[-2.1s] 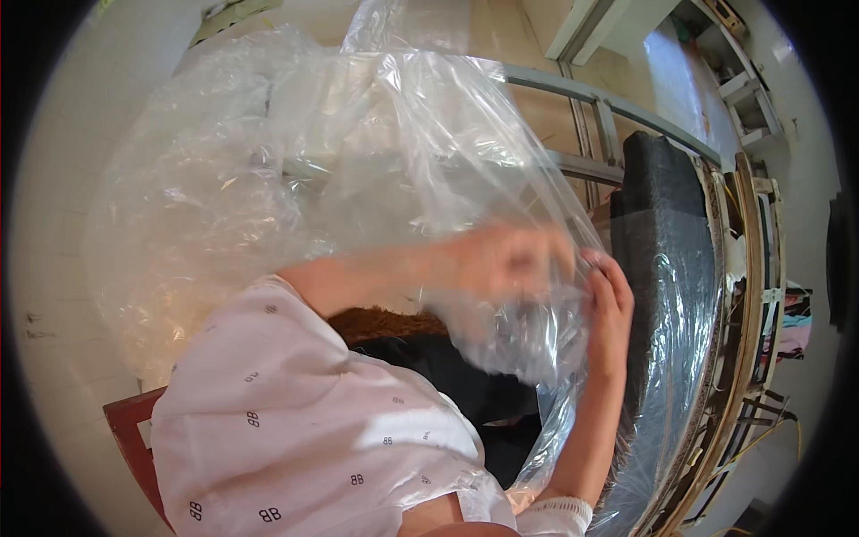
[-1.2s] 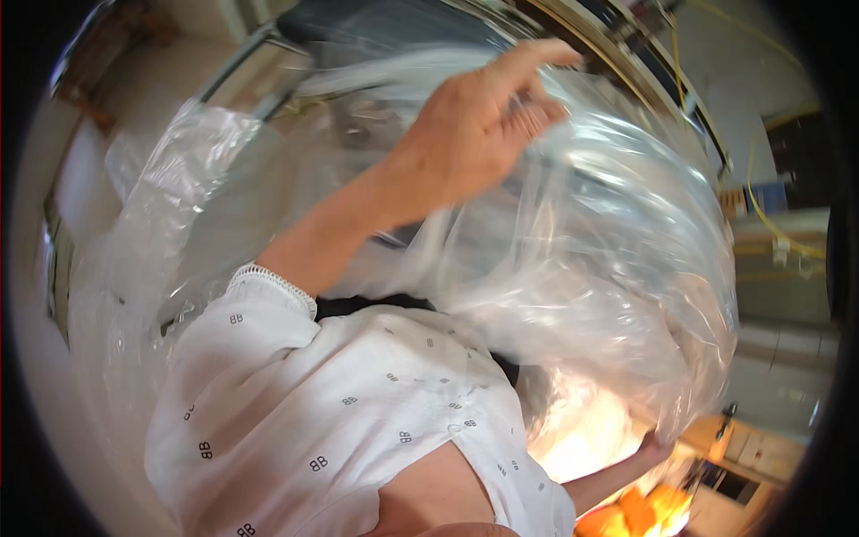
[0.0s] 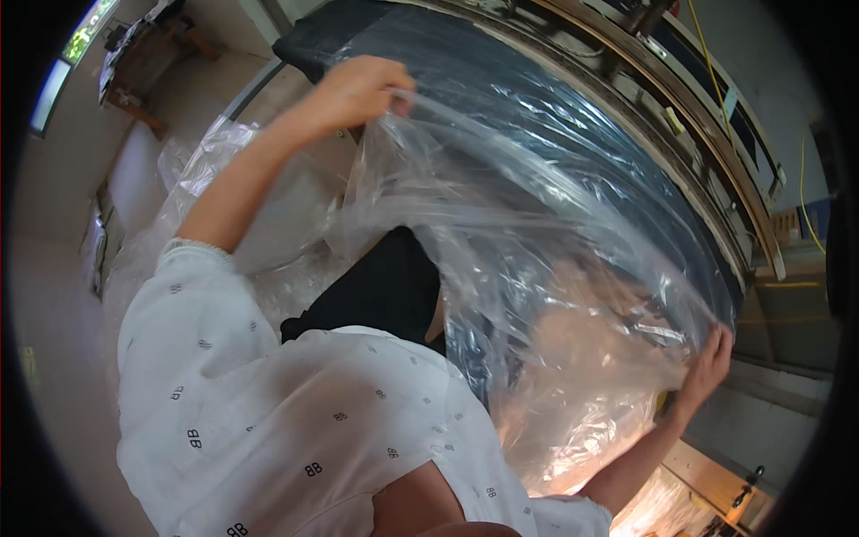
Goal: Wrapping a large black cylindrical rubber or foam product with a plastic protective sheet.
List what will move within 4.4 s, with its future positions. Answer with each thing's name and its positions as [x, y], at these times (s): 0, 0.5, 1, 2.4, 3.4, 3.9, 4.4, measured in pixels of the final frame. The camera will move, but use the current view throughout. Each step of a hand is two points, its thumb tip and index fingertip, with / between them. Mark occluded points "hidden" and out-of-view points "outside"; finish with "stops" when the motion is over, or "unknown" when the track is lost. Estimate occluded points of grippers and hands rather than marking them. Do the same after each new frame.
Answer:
clear plastic sheet: [544, 262] [526, 215] [502, 190] [502, 168] [544, 258] [542, 276] [559, 215]
left hand: [398, 98]/[411, 103] [414, 27]/[408, 17] [373, 30]/[375, 24] [405, 12]/[399, 9] [309, 3]/[300, 5] [226, 40]/[231, 39] outside
right hand: [717, 328]/[711, 324] [712, 314]/[706, 329] [705, 312]/[701, 333] [695, 331]/[690, 332] [720, 328]/[717, 327] [706, 299]/[709, 297] [770, 284]/[769, 279]

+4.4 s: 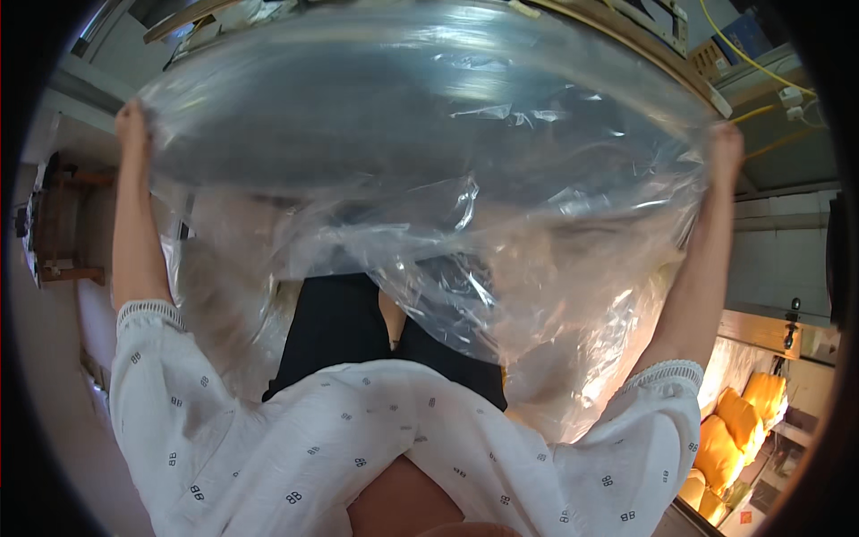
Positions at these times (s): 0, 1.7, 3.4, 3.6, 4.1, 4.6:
clear plastic sheet: [436, 175] [452, 182] [541, 272] [509, 214] [460, 213] [388, 160]
left hand: [120, 113]/[121, 117] [105, 98]/[95, 98] [165, 98]/[163, 98] [141, 130]/[143, 128] [150, 120]/[150, 121] [178, 78]/[178, 81]
right hand: [712, 118]/[708, 113] [670, 153]/[672, 168] [801, 298]/[798, 290] [742, 202]/[762, 184] [683, 162]/[688, 152] [287, 212]/[315, 321]

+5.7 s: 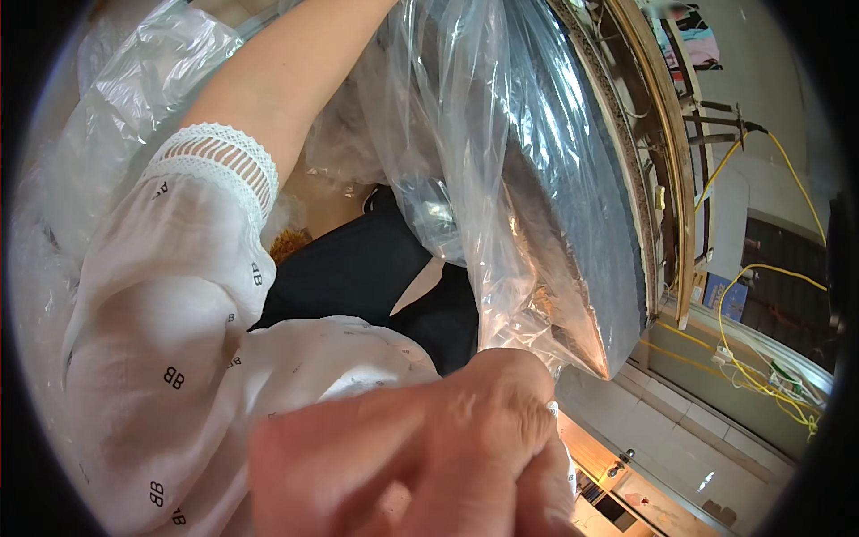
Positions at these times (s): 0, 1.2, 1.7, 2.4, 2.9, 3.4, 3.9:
clear plastic sheet: [503, 181] [480, 128] [547, 274] [526, 257] [517, 260] [519, 271] [530, 223]
right hand: [499, 456]/[397, 432] [604, 181]/[606, 160] [575, 470]/[582, 461] [622, 345]/[633, 342] [632, 334]/[627, 333] [621, 321]/[621, 322] [648, 316]/[648, 314]

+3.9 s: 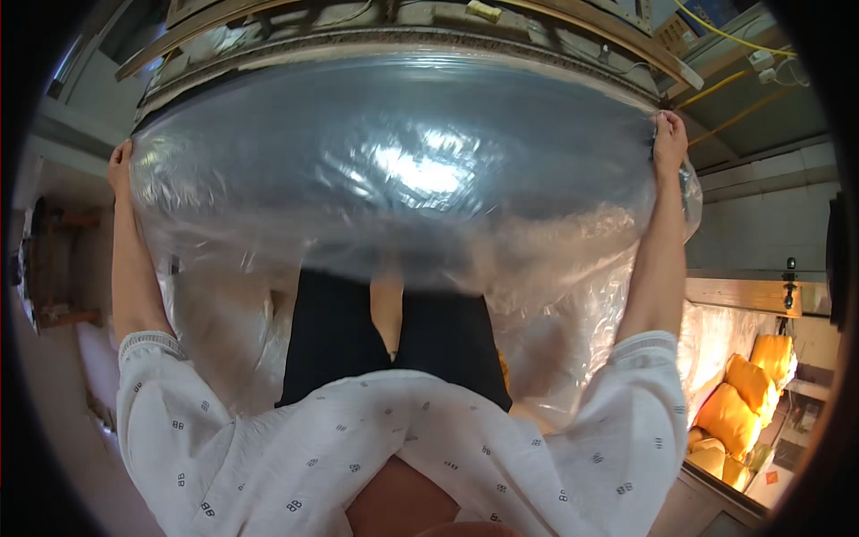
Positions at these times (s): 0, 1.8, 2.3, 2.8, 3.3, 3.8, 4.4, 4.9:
clear plastic sheet: [409, 181] [451, 190] [478, 260] [423, 318] [510, 244] [435, 231] [382, 179] [308, 198]
left hand: [120, 138]/[119, 138] [285, 41]/[301, 15] [201, 217]/[205, 207] [60, 195]/[60, 181] [149, 142]/[151, 143] [136, 168]/[139, 171] [175, 105]/[174, 113] [176, 100]/[176, 106]
right hand: [659, 112]/[659, 111] [659, 163]/[658, 185] [633, 214]/[632, 200] [601, 373]/[605, 368] [788, 220]/[792, 204] [661, 147]/[668, 133] [452, 58]/[459, 40] [218, 181]/[237, 164]

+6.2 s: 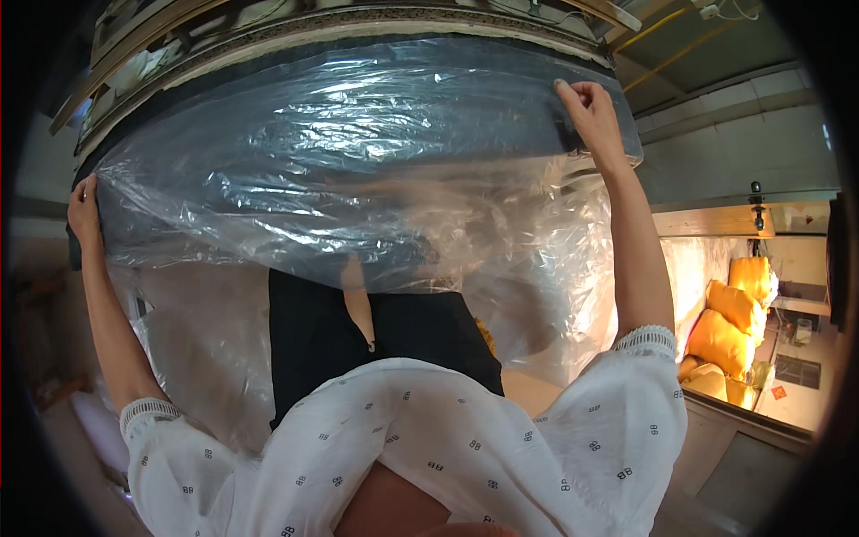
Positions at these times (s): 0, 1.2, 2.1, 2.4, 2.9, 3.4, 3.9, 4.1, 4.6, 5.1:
clear plastic sheet: [376, 168] [313, 185] [342, 130] [345, 127] [339, 126] [347, 180] [449, 183] [502, 178] [430, 190] [439, 171]
left hand: [91, 176]/[88, 179] [61, 334]/[59, 326] [109, 114]/[102, 128] [89, 136]/[95, 136] [32, 191]/[35, 181] [53, 343]/[47, 335] [470, 81]/[491, 60] [510, 101]/[517, 84] [240, 67]/[238, 62] [53, 248]/[53, 249]
right hand: [557, 91]/[575, 91] [510, 17]/[512, 12] [559, 29]/[574, 39] [580, 28]/[586, 40] [568, 50]/[555, 54] [493, 78]/[490, 77] [516, 116]/[513, 86] [557, 122]/[532, 101] [485, 203]/[491, 192] [697, 108]/[701, 98]

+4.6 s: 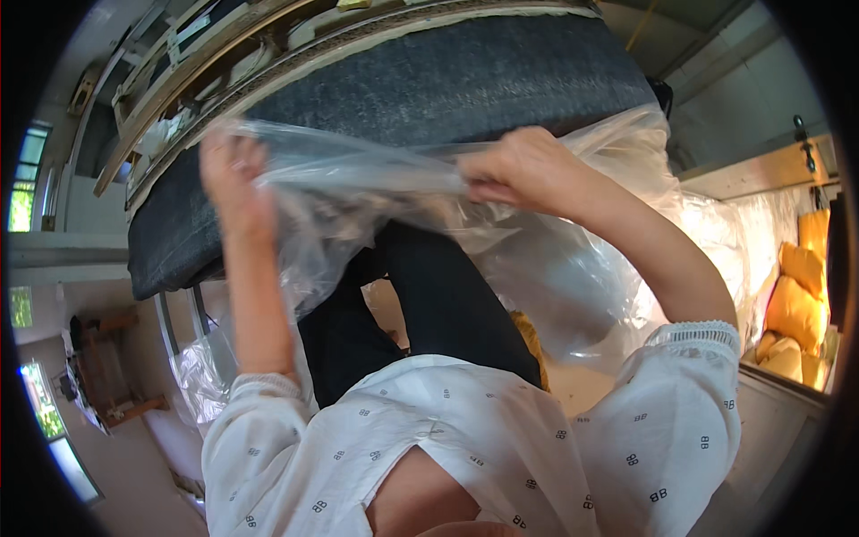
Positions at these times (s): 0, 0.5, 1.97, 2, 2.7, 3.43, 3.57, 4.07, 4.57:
clear plastic sheet: [416, 188] [438, 168] [314, 182] [328, 178] [259, 207] [230, 245] [238, 230] [376, 141] [383, 151]
left hand: [228, 121]/[228, 117] [119, 282]/[119, 282] [133, 211]/[134, 211] [132, 213]/[133, 213] [134, 184]/[136, 185] [134, 194]/[138, 193] [135, 198]/[139, 197] [132, 207]/[132, 208] [129, 207]/[126, 210]
right hand: [482, 191]/[487, 179] [709, 40]/[709, 27] [594, 5]/[609, 6] outside [188, 196]/[176, 187] [158, 183]/[162, 180] [215, 208]/[196, 159] [682, 109]/[677, 82] [554, 164]/[557, 149]

